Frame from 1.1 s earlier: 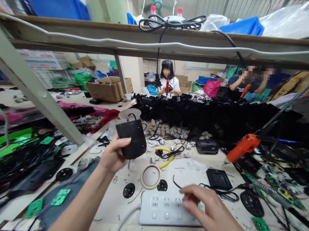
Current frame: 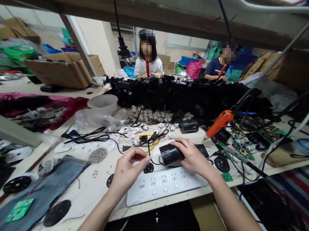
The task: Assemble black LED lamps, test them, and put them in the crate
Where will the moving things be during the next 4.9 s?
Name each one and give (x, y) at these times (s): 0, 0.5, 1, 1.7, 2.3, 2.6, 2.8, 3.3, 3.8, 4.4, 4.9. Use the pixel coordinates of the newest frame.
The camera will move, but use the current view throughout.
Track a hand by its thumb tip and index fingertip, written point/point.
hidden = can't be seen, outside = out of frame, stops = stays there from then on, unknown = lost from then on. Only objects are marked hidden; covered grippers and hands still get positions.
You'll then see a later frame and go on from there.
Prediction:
black LED lamp body: (171, 154) (172, 150) (177, 153) (176, 155) (175, 156) (177, 156) (178, 155) (179, 157) (174, 157) (169, 157) (169, 158)
orange electric screwdriver: (219, 124) (219, 124) (219, 121) (213, 137) (205, 139) (201, 141) (220, 131) (196, 129) (205, 127) (182, 128) (178, 129)
left hand: (153, 157)/(148, 156) (170, 161)/(170, 144) (173, 161)/(175, 148) (181, 163)/(179, 150) (178, 159)/(178, 150) (181, 161)/(178, 151) (184, 166)/(179, 151) (186, 168)/(179, 150) (174, 166)/(171, 145) (171, 167)/(167, 145) (171, 167)/(167, 150)
right hand: (187, 158)/(170, 143) (189, 149)/(184, 138) (206, 123)/(212, 121) (234, 138)/(194, 134) unknown

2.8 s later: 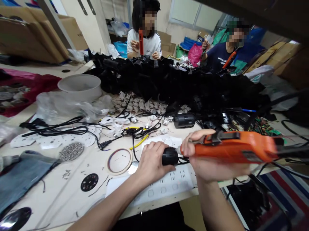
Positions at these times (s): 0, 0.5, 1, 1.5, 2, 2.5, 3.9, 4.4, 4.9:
black LED lamp body: (168, 156) (169, 157) (163, 158) (158, 158) (158, 159) (156, 157) (162, 159) stops
orange electric screwdriver: (232, 148) (194, 135) (209, 138) (174, 136) (169, 134) (187, 159) (223, 128) stops
black power cord with plug: (136, 133) (136, 133) (136, 133) (136, 133) (136, 133) (136, 133) (137, 137) (133, 134) (129, 139)
left hand: (174, 168)/(169, 151) (175, 171)/(170, 150) (162, 168)/(162, 144) (159, 170)/(156, 144) (159, 170)/(156, 150) (158, 168)/(158, 149) (133, 143)/(135, 135) (121, 132)/(126, 132) (112, 140)/(115, 139)
right hand: (251, 159)/(196, 140) (209, 133)/(183, 130) (232, 138)/(186, 131) (191, 134)/(160, 131) (190, 132)/(160, 129) (209, 154)/(170, 151) (221, 129)/(220, 126) (134, 142)/(140, 140) (140, 145)/(145, 146)

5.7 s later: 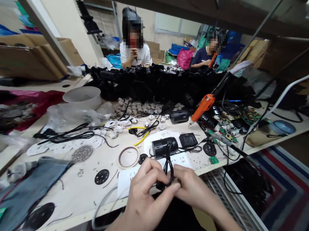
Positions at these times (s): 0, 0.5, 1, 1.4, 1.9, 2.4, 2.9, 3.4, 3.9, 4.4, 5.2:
black LED lamp body: (164, 148) (163, 145) (163, 147) (163, 146) (163, 145) (164, 146) (164, 147) (157, 145) (146, 145) (139, 148) (132, 153)
lamp motor module with round disc: hidden hidden hidden hidden hidden hidden (161, 146) (156, 145) (144, 146) (138, 149) (130, 152)
black power cord with plug: (168, 168) (116, 152) (119, 148) stops
left hand: (172, 182)/(167, 189) (104, 156)/(97, 162) (155, 158)/(155, 132) (156, 157)/(155, 132) (159, 158)/(154, 133) (159, 157)/(155, 133) (160, 158)/(155, 133) (153, 157)/(147, 133) (145, 156)/(135, 137) (129, 152)/(128, 143) (119, 144)/(135, 144)
right hand: (168, 185)/(168, 181) (150, 149)/(163, 133) (155, 151)/(165, 136) (155, 151)/(162, 137) (155, 150)/(168, 134) (156, 149)/(169, 135) (174, 131)/(184, 121) (174, 130)/(181, 120) (160, 139)/(160, 134) (144, 146)/(148, 136) (137, 144)/(138, 139)

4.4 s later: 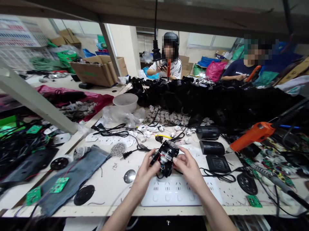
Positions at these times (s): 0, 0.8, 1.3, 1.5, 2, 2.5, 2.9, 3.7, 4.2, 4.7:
black LED lamp body: (165, 158) (157, 161) (157, 160) (157, 160) (157, 163) (157, 165) (153, 157) (136, 159) (151, 171) (155, 172)
lamp motor module with round disc: (166, 158) (157, 159) (158, 158) (158, 158) (157, 160) (156, 162) (154, 158) (137, 162) (151, 174) (154, 176)
left hand: (159, 160)/(156, 150) (150, 149)/(162, 152) (149, 148)/(164, 153) (149, 149)/(164, 155) (155, 150)/(162, 155) (156, 152)/(159, 157) (153, 152)/(154, 146) (135, 163)/(130, 147) (144, 181)/(156, 159) (148, 184)/(160, 163)
right hand: (173, 158)/(175, 148) (165, 153)/(165, 148) (166, 152)/(165, 148) (166, 152)/(165, 148) (166, 155)/(163, 158) (165, 156)/(162, 159) (171, 160)/(169, 159) (160, 168)/(155, 170) (180, 172)/(167, 170) (172, 182)/(164, 175)

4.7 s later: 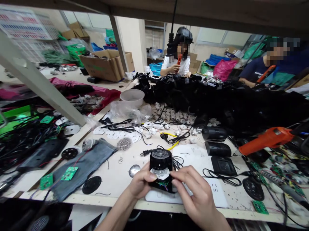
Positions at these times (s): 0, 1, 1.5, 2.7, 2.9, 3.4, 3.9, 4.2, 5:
black LED lamp body: (161, 169) (165, 168) (166, 167) (166, 164) (169, 165) (171, 167) (171, 165) (187, 164) (192, 150)
lamp motor module with round disc: (160, 173) (164, 170) (165, 170) (165, 170) (167, 171) (166, 173) (165, 170) (181, 164) (229, 162)
left hand: (154, 180)/(165, 161) (162, 175)/(165, 156) (165, 174)/(165, 152) (160, 175)/(167, 158) (160, 177)/(170, 156) (156, 176)/(178, 158) (159, 169)/(175, 159) (177, 160)/(180, 155) (188, 140)/(183, 140)
right hand: (178, 180)/(171, 174) (179, 174)/(172, 174) (180, 173)/(171, 168) (178, 173)/(170, 168) (180, 176)/(172, 172) (174, 185)/(166, 178) (172, 182)/(164, 174) (191, 169)/(187, 172) (239, 171)/(233, 171)

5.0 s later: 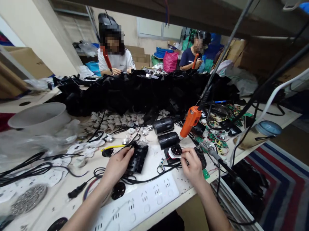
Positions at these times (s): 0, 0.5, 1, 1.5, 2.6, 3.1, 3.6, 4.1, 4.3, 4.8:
orange electric screwdriver: (190, 122) (190, 122) (190, 122) (190, 122) (199, 132) (196, 133) (190, 134) (202, 139) (199, 138) (193, 136)
left hand: (134, 147)/(132, 148) (169, 159)/(169, 153) (175, 170)/(177, 172) (178, 162)/(177, 143) (176, 153)/(173, 140) (173, 155)/(172, 142) (174, 161)/(174, 145) (173, 162)/(175, 153) stops
right hand: (184, 156)/(179, 159) (186, 154)/(183, 157) (186, 157)/(178, 157) (187, 135)/(197, 126) (185, 132)/(192, 130) (181, 134)/(189, 127) (199, 135)/(184, 128) (236, 144)/(185, 129) (224, 138)/(184, 127) (208, 131)/(185, 128)

